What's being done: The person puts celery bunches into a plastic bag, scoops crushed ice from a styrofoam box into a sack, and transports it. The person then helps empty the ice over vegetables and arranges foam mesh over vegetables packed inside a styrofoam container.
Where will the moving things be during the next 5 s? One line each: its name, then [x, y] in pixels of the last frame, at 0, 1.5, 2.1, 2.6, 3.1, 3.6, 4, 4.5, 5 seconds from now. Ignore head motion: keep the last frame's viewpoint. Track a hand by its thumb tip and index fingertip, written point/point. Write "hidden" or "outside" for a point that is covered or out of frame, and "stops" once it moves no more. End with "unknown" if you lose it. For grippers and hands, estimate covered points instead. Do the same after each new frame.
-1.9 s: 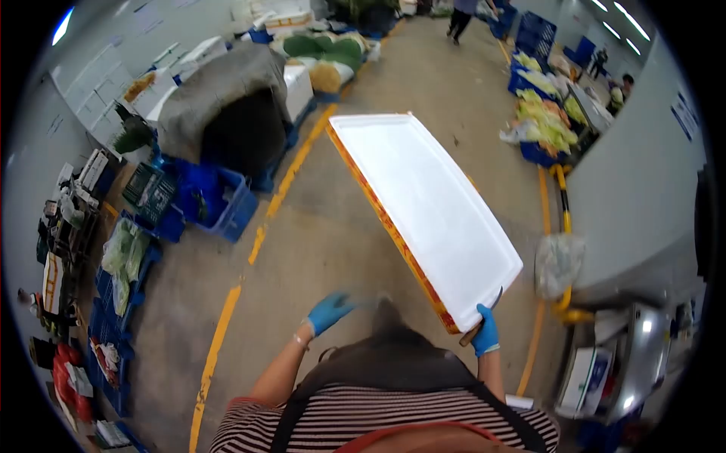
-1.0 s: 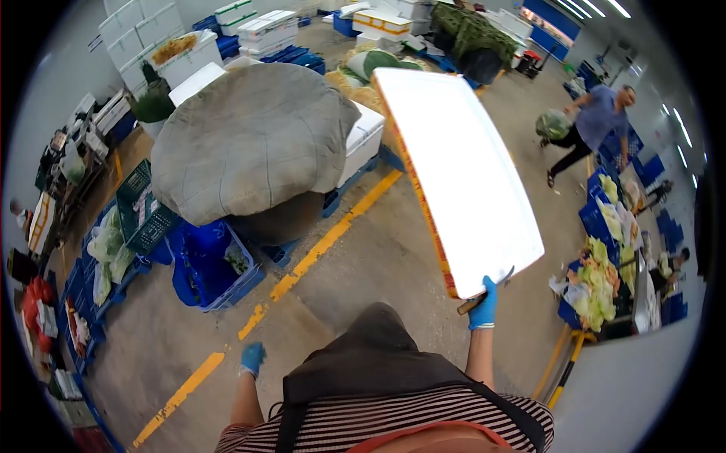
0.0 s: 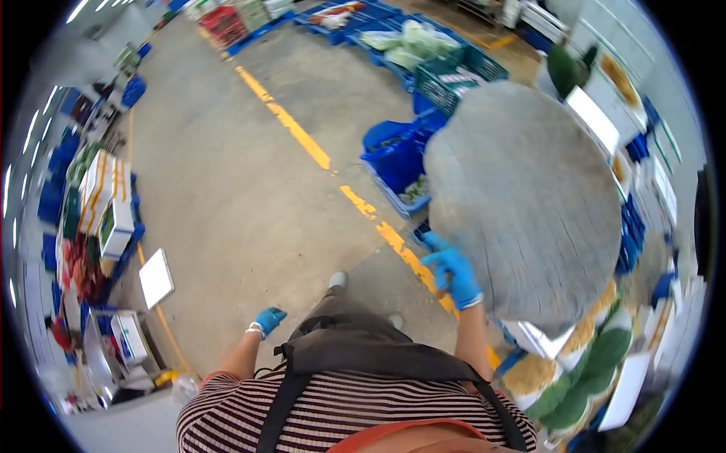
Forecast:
curved knife with wooden handle: hidden [181, 138] [179, 147] [135, 144] [114, 165] [115, 141] [95, 154] [96, 149] [95, 156]
left hand: [286, 314]/[283, 314] [270, 242]/[274, 244] [160, 232]/[165, 235] [138, 209]/[142, 213] [122, 218]/[124, 220] [94, 179]/[96, 179] [91, 180]/[92, 180] [93, 186]/[92, 193] [89, 176]/[87, 180]
right hand: [446, 255]/[433, 245] [178, 145]/[181, 150] [181, 151]/[187, 150] [136, 148]/[139, 148] [115, 168]/[119, 168] [116, 143]/[118, 144] [94, 156]/[96, 157] [96, 148]/[98, 148] [96, 155]/[97, 155]

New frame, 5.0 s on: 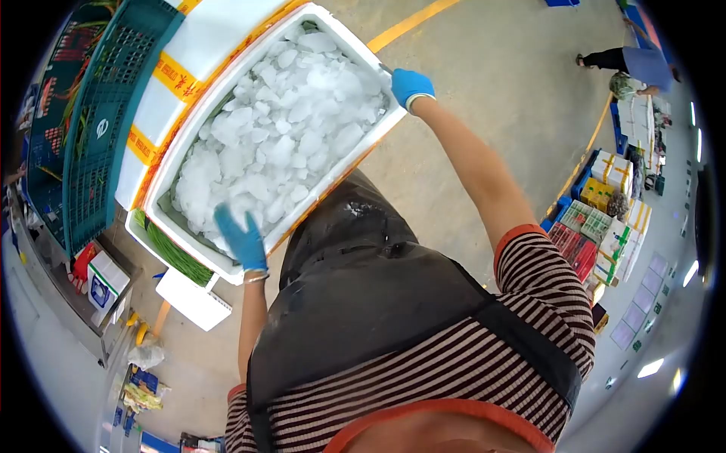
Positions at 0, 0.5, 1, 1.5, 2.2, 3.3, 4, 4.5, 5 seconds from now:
curved knife with wooden handle: [389, 71] [413, 83] stops
left hand: [248, 213]/[225, 204] [384, 101]/[388, 96] [334, 65]/[340, 54] [328, 78]/[324, 74] [312, 21]/[312, 21] [305, 22]/[305, 22] [301, 22]/[296, 23] [381, 104]/[381, 105] [359, 71]/[359, 68]
right hand: [396, 80]/[398, 81] [414, 81]/[414, 72] [336, 78]/[357, 69] [389, 105]/[391, 103] [380, 94]/[380, 97] [371, 95]/[371, 97] [410, 102]/[409, 102] [405, 106]/[404, 103] [381, 102]/[379, 100]

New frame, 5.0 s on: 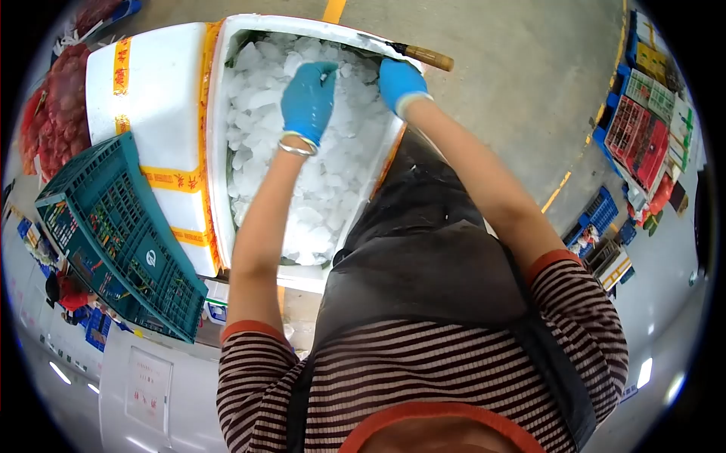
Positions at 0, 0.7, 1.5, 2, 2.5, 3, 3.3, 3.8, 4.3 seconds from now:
green sack sheet holding crushed ice: [306, 147] [286, 142] [295, 163] [292, 168] [282, 183] [292, 153] [284, 152] [258, 169] [257, 161]
left hand: [334, 73]/[333, 67] [313, 167]/[312, 158] [336, 72]/[346, 80] [391, 153]/[406, 138] [360, 157]/[354, 138] [224, 73]/[215, 57] [225, 73]/[229, 70] [219, 125]/[216, 130] [196, 73]/[186, 60]
right hand: [384, 79]/[381, 74] [365, 94]/[375, 91] [369, 106]/[356, 80] [412, 76]/[405, 69] [374, 125]/[371, 128] [396, 73]/[389, 60] [354, 75]/[349, 51] [350, 122]/[332, 89] [371, 171]/[356, 178]

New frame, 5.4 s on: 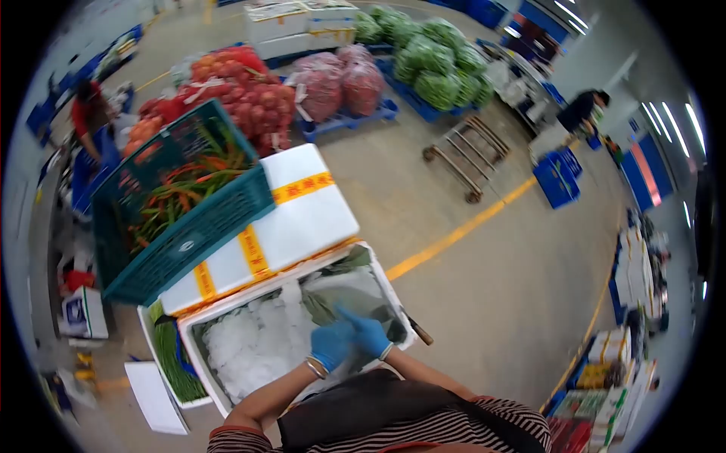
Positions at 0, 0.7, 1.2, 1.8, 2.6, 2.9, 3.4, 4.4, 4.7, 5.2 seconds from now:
green sack sheet holding crushed ice: [284, 334] [279, 349] [273, 354] [287, 346] [280, 350] [278, 341] [264, 340] [282, 339] [274, 351] [245, 384]
left hand: [352, 332]/[346, 334] [223, 416]/[222, 414] [231, 376]/[222, 388] [238, 399]/[238, 402] [197, 398]/[196, 397] [189, 373]/[192, 372] [185, 366]/[189, 363] [203, 338]/[203, 337] [194, 354]/[192, 356] [155, 370]/[154, 368]
right hand: [352, 331]/[342, 309] [366, 324]/[364, 321] [349, 319]/[344, 318] [366, 312]/[360, 311] [386, 289]/[383, 283] [370, 279]/[386, 255] [367, 293]/[364, 293] [375, 297]/[370, 295] [372, 300]/[364, 296] [420, 348]/[413, 338]

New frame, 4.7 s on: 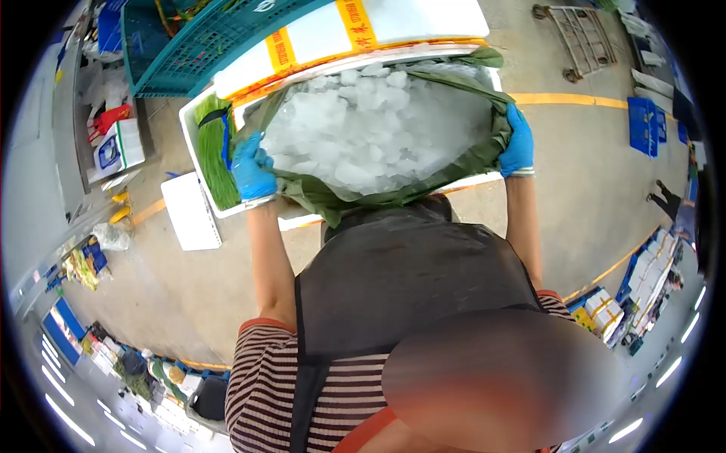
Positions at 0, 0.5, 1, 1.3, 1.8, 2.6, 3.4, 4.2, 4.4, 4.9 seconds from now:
green sack sheet holding crushed ice: [380, 133] [367, 166] [456, 315] [443, 396] [401, 424] [320, 419] [216, 406] [187, 403] [185, 405] [202, 416]
left hand: [257, 138]/[254, 139] [199, 160]/[197, 157] [218, 164]/[236, 135] [368, 328]/[381, 322] [463, 380]/[457, 385] [412, 418]/[408, 418] [265, 429]/[270, 431] [207, 419]/[211, 421] [205, 419]/[207, 421] [218, 427]/[219, 428]
right hand: [512, 108]/[500, 101] [585, 186]/[578, 171] [518, 380]/[516, 374] [455, 425]/[456, 418] [364, 442]/[366, 438] [255, 409]/[259, 409] [171, 373]/[172, 373] [153, 375]/[155, 374] [153, 383]/[156, 383] [173, 398]/[174, 397]

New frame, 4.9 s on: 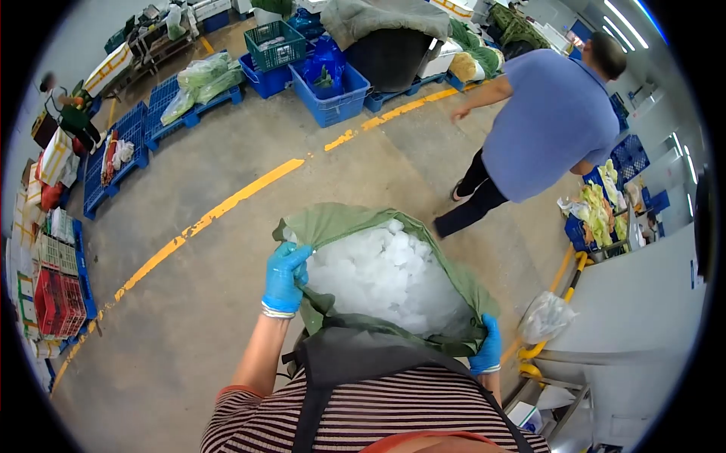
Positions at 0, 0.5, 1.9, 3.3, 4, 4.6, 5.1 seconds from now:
green sack sheet holding crushed ice: [383, 280] [362, 124] [305, 28] [282, 25] [287, 22] stops
left hand: [308, 252]/[298, 261] [299, 108]/[294, 111] [278, 24]/[275, 25] [283, 24]/[284, 24] [289, 19]/[287, 18] [292, 17]/[291, 16] [295, 10]/[295, 10]
right hand: [487, 318]/[482, 315] [451, 158]/[445, 158] [349, 34]/[347, 35] [289, 23]/[289, 28] [284, 22]/[282, 26] [280, 12]/[279, 17] [264, 31]/[264, 34]

